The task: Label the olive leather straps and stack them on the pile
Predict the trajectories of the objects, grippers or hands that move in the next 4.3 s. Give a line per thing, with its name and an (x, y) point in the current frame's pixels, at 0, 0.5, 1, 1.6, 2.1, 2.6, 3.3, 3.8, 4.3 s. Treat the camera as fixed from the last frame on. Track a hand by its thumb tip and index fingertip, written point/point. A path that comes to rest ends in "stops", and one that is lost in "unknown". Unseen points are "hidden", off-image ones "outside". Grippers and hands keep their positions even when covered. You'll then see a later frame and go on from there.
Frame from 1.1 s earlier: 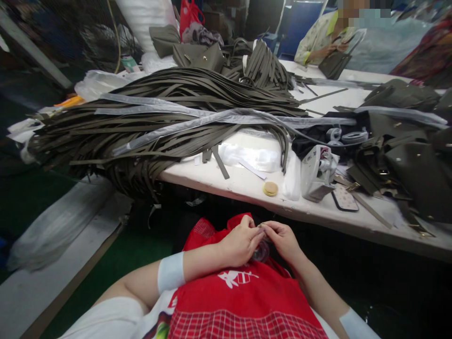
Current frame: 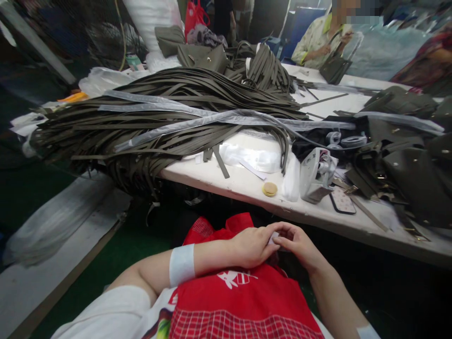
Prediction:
olive strap in translucent sleeve: (273, 241) (263, 241) (255, 238) (246, 228) hidden hidden (267, 221) (268, 222) (268, 225)
small piece of clear tape: hidden hidden hidden hidden hidden hidden hidden (333, 192) (323, 179)
left hand: (277, 246)/(280, 227) (268, 248)/(270, 221) (261, 244)/(259, 243) (257, 209)/(257, 213) unknown
right hand: (272, 239)/(268, 234) (266, 238)/(264, 240) (264, 235)/(264, 239) (246, 219)/(239, 204) unknown

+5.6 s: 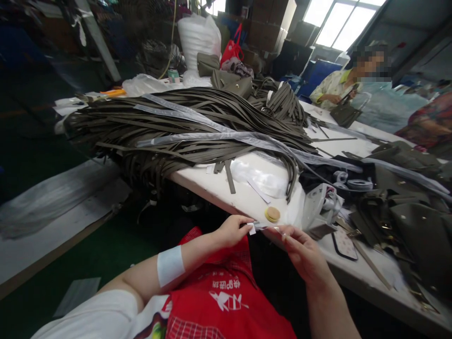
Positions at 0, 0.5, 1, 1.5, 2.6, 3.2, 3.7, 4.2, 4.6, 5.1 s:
olive strap in translucent sleeve: (258, 228) (262, 241) (259, 226) (258, 226) (270, 226) (275, 238) (281, 248) (262, 251) (255, 269) (251, 282)
left hand: (253, 228)/(259, 226) (259, 244)/(260, 218) (254, 224)/(259, 223) (262, 216)/(264, 217) (269, 224)/(269, 220) unknown
right hand: (284, 237)/(284, 240) (282, 234)/(281, 236) (275, 242)/(273, 245) (257, 238)/(258, 245) (268, 231)/(265, 245) unknown

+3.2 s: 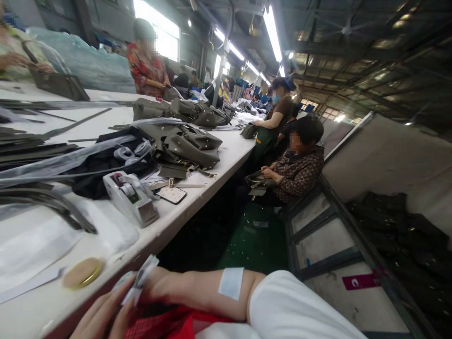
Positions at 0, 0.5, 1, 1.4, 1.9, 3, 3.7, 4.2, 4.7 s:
olive strap in translucent sleeve: (90, 313) (111, 305) outside outside outside outside outside outside outside

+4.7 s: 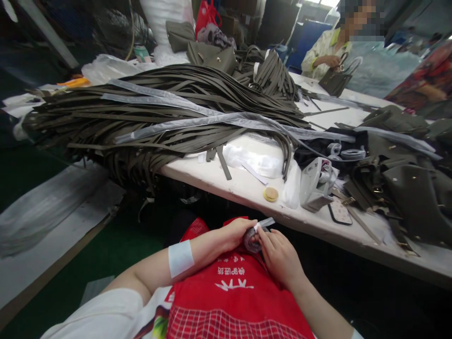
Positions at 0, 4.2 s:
olive strap in translucent sleeve: (254, 238) (342, 145)
olive strap in translucent sleeve: (217, 119) (250, 211)
left hand: (260, 219)/(257, 232) (260, 209)/(272, 217)
right hand: (262, 243)/(255, 230) (271, 238)/(268, 221)

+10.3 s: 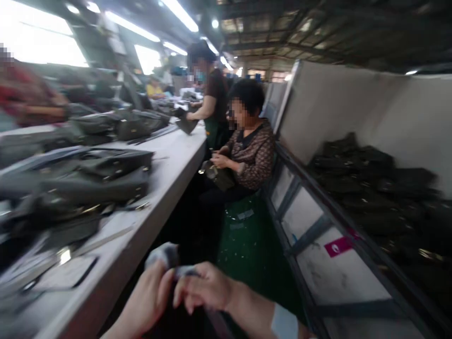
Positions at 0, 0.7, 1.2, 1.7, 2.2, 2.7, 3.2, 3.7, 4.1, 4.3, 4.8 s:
olive strap in translucent sleeve: (167, 262) outside hidden outside outside outside hidden hidden hidden hidden outside
right hand: (177, 290)/(176, 311) outside unknown

